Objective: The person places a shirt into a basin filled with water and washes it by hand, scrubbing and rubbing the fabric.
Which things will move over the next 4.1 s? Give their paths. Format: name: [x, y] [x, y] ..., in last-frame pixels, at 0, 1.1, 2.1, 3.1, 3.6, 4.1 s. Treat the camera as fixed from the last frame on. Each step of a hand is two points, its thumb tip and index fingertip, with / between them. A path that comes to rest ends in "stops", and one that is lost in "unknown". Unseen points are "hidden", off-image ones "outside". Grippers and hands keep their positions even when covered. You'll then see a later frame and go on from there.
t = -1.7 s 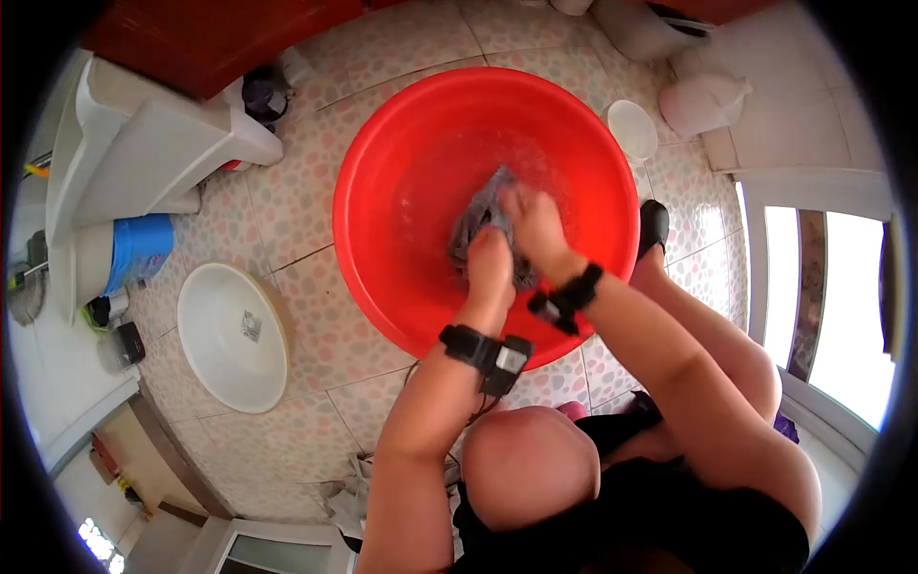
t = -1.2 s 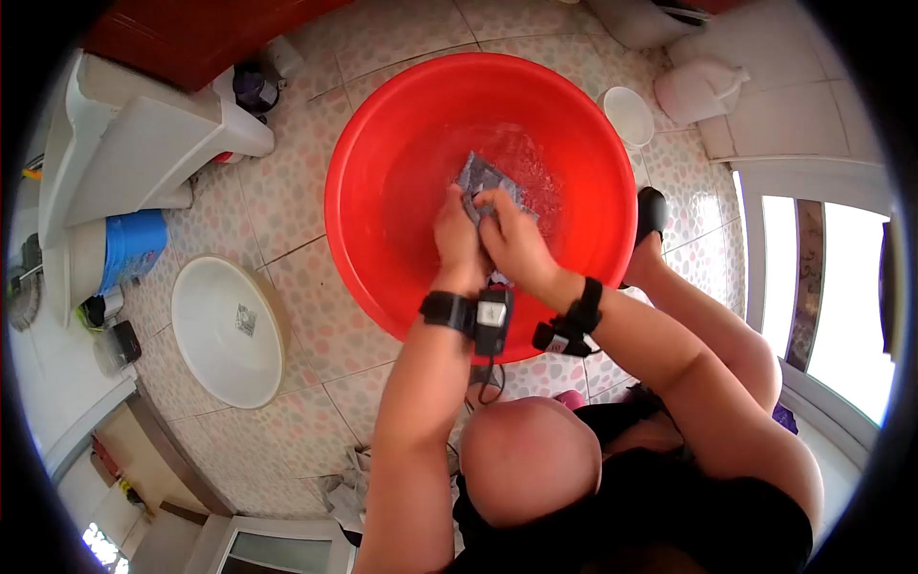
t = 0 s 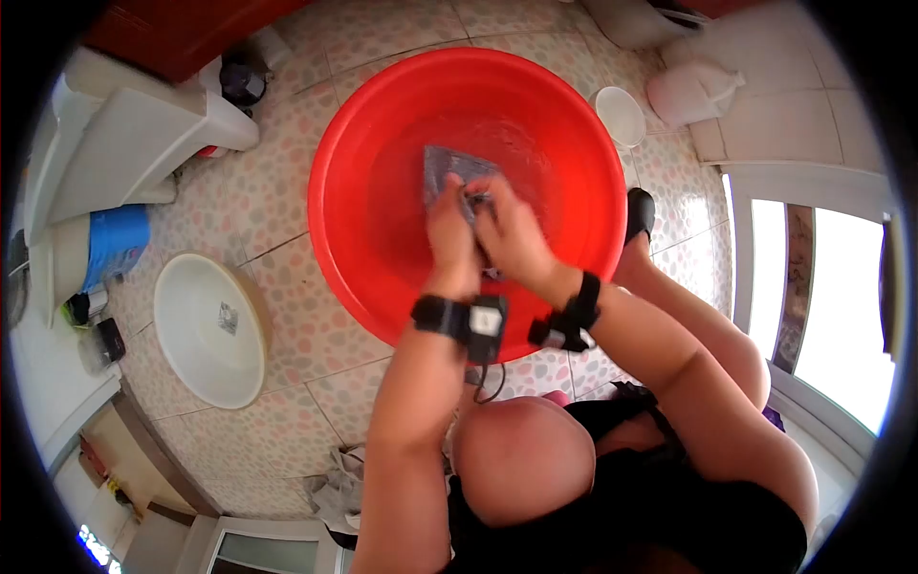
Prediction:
gray shirt with black print: [465, 189] [460, 194] [476, 211] [446, 195] [462, 211] [457, 211]
left hand: [463, 182]/[484, 180] [500, 199]/[483, 184] [426, 216]/[426, 196] [436, 182]/[472, 187] [397, 187]/[434, 176] [407, 199]/[419, 178]
right hand: [485, 204]/[478, 187] [507, 184]/[487, 156] [557, 150]/[544, 136] [450, 163]/[465, 175] [510, 147]/[495, 153] [506, 182]/[499, 167]

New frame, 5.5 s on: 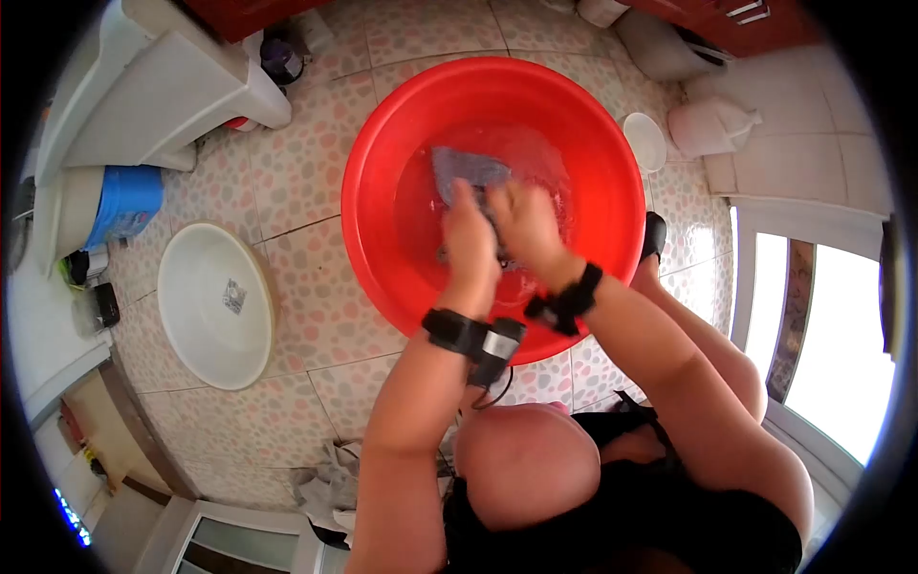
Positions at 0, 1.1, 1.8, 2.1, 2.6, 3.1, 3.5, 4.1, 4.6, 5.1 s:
gray shirt with black print: [476, 194] [484, 201] [479, 207] [480, 205] [484, 196] [490, 196] [504, 205] [503, 209] [501, 205] [495, 183]
left hand: [455, 176]/[487, 189] [442, 177]/[474, 183] [503, 195]/[513, 197] [491, 197]/[512, 205] [461, 183]/[494, 190] [468, 168]/[499, 181] [422, 186]/[448, 180] [376, 204]/[407, 208] [440, 205]/[405, 160] [470, 158]/[498, 172]
right hand: [489, 190]/[496, 198] [484, 225]/[492, 234] [501, 194]/[503, 208] [508, 169]/[513, 185] [490, 212]/[493, 220] [500, 205]/[505, 220] [595, 140]/[565, 142] [641, 167]/[601, 155] [628, 169]/[587, 165] [500, 184]/[505, 188]

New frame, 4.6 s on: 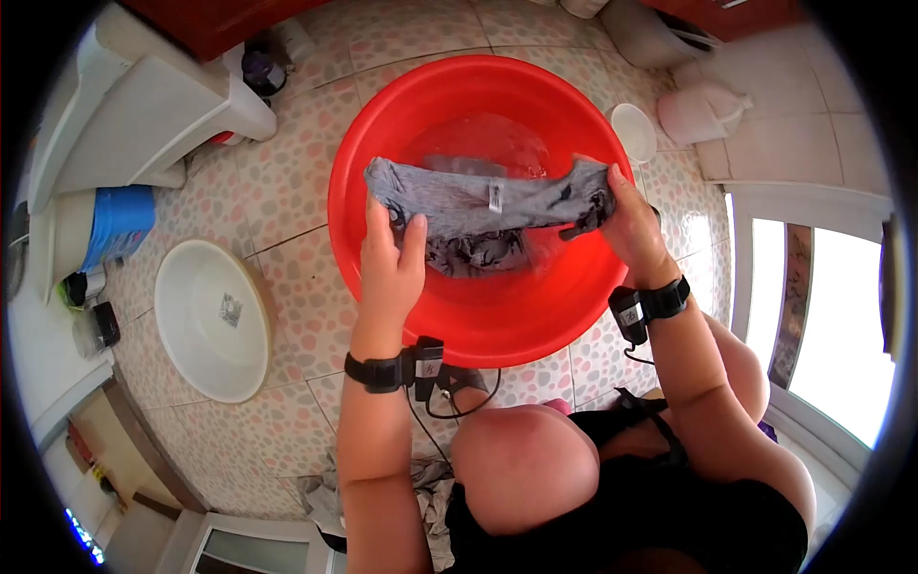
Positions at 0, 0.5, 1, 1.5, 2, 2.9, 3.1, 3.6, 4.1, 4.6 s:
gray shirt with black print: [485, 208] [477, 186] [484, 209] [498, 206] [497, 232] [493, 227] [497, 187] [565, 63] [476, 176] [469, 198]
left hand: [421, 212]/[384, 168] [450, 162]/[481, 174] [502, 209]/[504, 218] [480, 224]/[477, 180] [481, 260]/[476, 233] [433, 202]/[426, 202] [430, 153]/[423, 156] outside [444, 228]/[443, 214] [478, 281]/[469, 255]
right hand: [614, 163]/[572, 161] [482, 186]/[488, 190] [503, 165]/[509, 170] [509, 217]/[508, 176] [503, 249]/[498, 215] [542, 171]/[552, 171] [571, 130]/[578, 138] [734, 44]/[729, 53] [556, 192]/[558, 184] [511, 259]/[508, 236]

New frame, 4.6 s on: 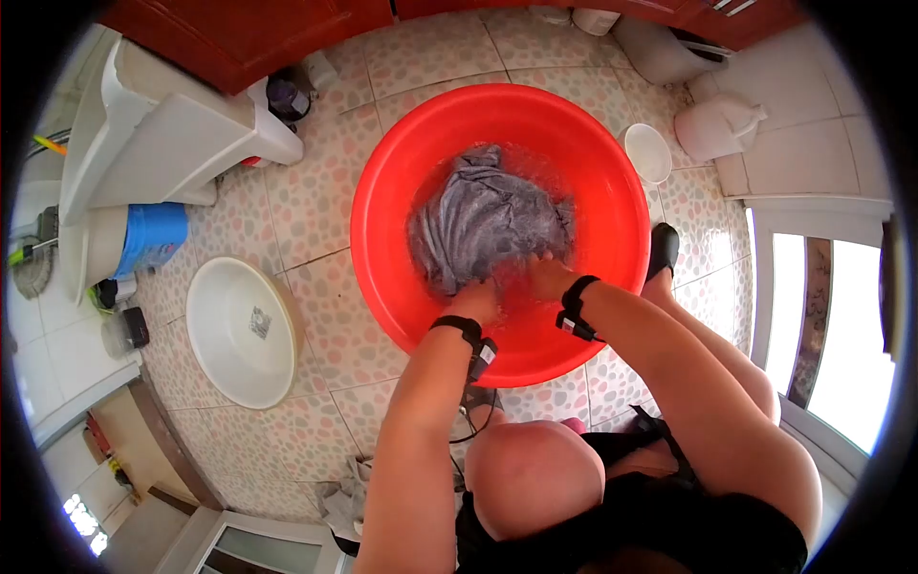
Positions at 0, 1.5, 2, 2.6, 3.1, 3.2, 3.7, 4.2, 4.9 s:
gray shirt with black print: [488, 222] [495, 229] [497, 237] [460, 235] [451, 230] [452, 228] [458, 227] [458, 225] [457, 218]
left hand: [495, 303]/[488, 277] [501, 314]/[502, 312] [442, 230]/[466, 217] [493, 282]/[503, 284] [484, 247]/[508, 250] [487, 248]/[506, 251] [490, 271]/[504, 273] [493, 251]/[511, 255] [491, 239]/[495, 238]
right hand: [529, 281]/[527, 259] [569, 170]/[537, 183] [583, 203]/[564, 207] [533, 257]/[522, 229] [493, 271]/[500, 270] [498, 250]/[501, 254] [506, 266]/[514, 258] [489, 258]/[504, 260] [494, 304]/[502, 251]

